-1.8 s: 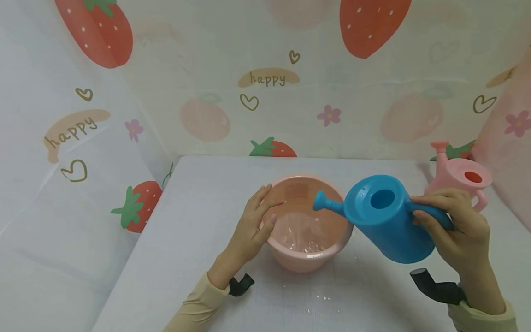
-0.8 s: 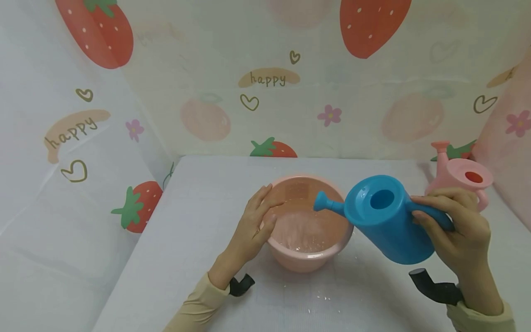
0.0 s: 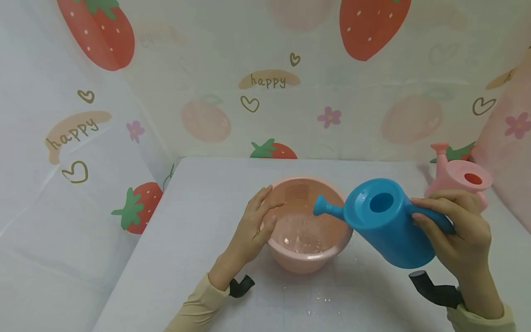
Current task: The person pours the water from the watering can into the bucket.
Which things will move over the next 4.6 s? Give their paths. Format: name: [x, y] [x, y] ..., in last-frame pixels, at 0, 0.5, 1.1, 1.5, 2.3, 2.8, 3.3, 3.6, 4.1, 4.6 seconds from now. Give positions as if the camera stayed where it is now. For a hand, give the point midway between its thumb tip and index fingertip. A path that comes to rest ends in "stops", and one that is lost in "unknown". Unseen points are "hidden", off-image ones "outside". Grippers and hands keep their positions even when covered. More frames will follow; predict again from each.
right hand: [402, 207] [404, 209] [404, 208] [405, 209] [402, 206] [400, 205] [397, 204] [396, 203] stops

